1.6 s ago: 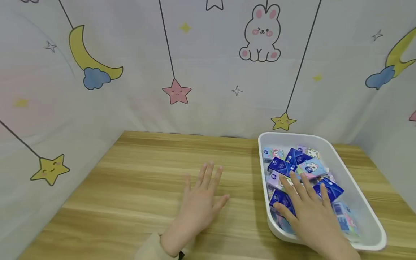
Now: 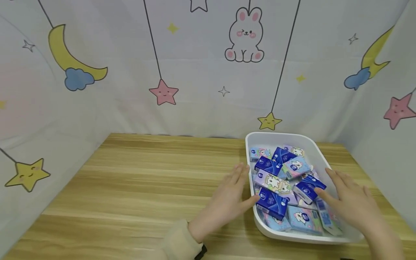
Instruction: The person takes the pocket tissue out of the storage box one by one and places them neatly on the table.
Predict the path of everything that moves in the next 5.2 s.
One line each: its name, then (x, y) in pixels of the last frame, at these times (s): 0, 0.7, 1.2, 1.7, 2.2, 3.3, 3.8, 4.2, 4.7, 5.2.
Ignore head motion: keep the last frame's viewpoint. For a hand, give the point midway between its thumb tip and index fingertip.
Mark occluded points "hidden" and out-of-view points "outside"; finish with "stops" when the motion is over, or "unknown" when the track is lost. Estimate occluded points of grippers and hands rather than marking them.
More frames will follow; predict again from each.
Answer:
dark blue tissue pack: (272, 203) (272, 203) (272, 203) (281, 204) (282, 204) (282, 191) (257, 163) (245, 159) (242, 159) (237, 161)
left hand: (249, 179) (264, 183) (271, 191) (276, 200) (274, 201) (278, 189) (253, 164) (245, 160) (241, 160) (237, 162)
right hand: (315, 174) (326, 178) (328, 181) stops

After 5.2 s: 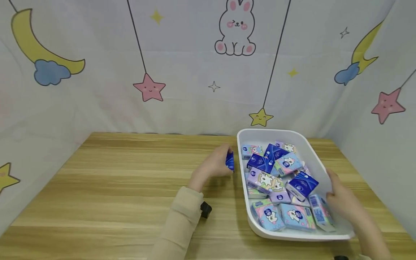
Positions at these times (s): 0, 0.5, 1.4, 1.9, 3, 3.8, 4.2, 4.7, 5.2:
purple cartoon tissue pack: (261, 179) (261, 179) (261, 179) (261, 179) (261, 179) (261, 179) (261, 179) (261, 179) (271, 183)
left hand: (229, 161) (227, 162) (226, 160) (227, 158) (229, 152) (247, 159) (259, 169) (263, 178) (263, 182)

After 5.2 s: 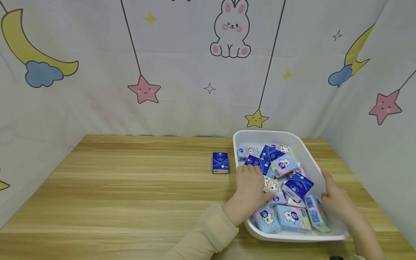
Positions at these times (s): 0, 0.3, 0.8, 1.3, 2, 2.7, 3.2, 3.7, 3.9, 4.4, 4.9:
purple cartoon tissue pack: (266, 184) (267, 184) (267, 184) (267, 182) (246, 158) (222, 150) (212, 151) (208, 152) (206, 154) (205, 156) (206, 159)
left hand: (260, 184) (259, 181) (261, 183) (263, 179) (243, 158) (223, 152) (214, 149) (209, 152) (208, 154) (207, 156) (206, 158)

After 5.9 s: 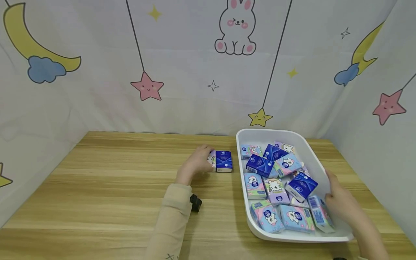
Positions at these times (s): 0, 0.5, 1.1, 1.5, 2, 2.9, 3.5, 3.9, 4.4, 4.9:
left hand: (209, 157) (208, 156) (218, 147) (233, 148) (251, 158) (257, 177) (257, 183) (253, 185) stops

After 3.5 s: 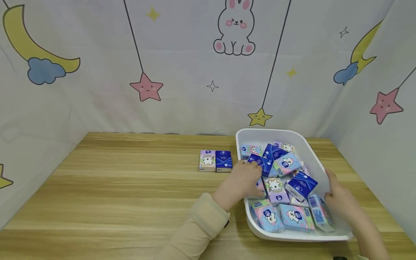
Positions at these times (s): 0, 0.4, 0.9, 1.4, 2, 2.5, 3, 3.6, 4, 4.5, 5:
light blue cartoon tissue pack: (259, 187) (260, 188) (261, 188) (261, 187) (261, 188) (259, 180) (256, 173) (240, 162) (231, 160) (220, 155) (206, 152)
left hand: (257, 182) (253, 184) (254, 185) (255, 186) (257, 185) (254, 178) (251, 172) (238, 163) (229, 161) (218, 156) (204, 152)

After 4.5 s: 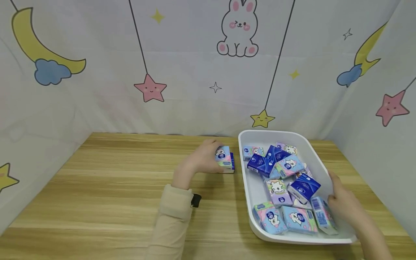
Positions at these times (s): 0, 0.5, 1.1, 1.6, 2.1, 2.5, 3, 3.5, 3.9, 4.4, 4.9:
light blue cartoon tissue pack: (223, 156) (208, 152) (199, 153) (196, 155) (196, 157) (196, 160) stops
left hand: (221, 157) (206, 153) (199, 153) (195, 154) (194, 155) (194, 157) (194, 158) (194, 157) (194, 157) (197, 149) (215, 147)

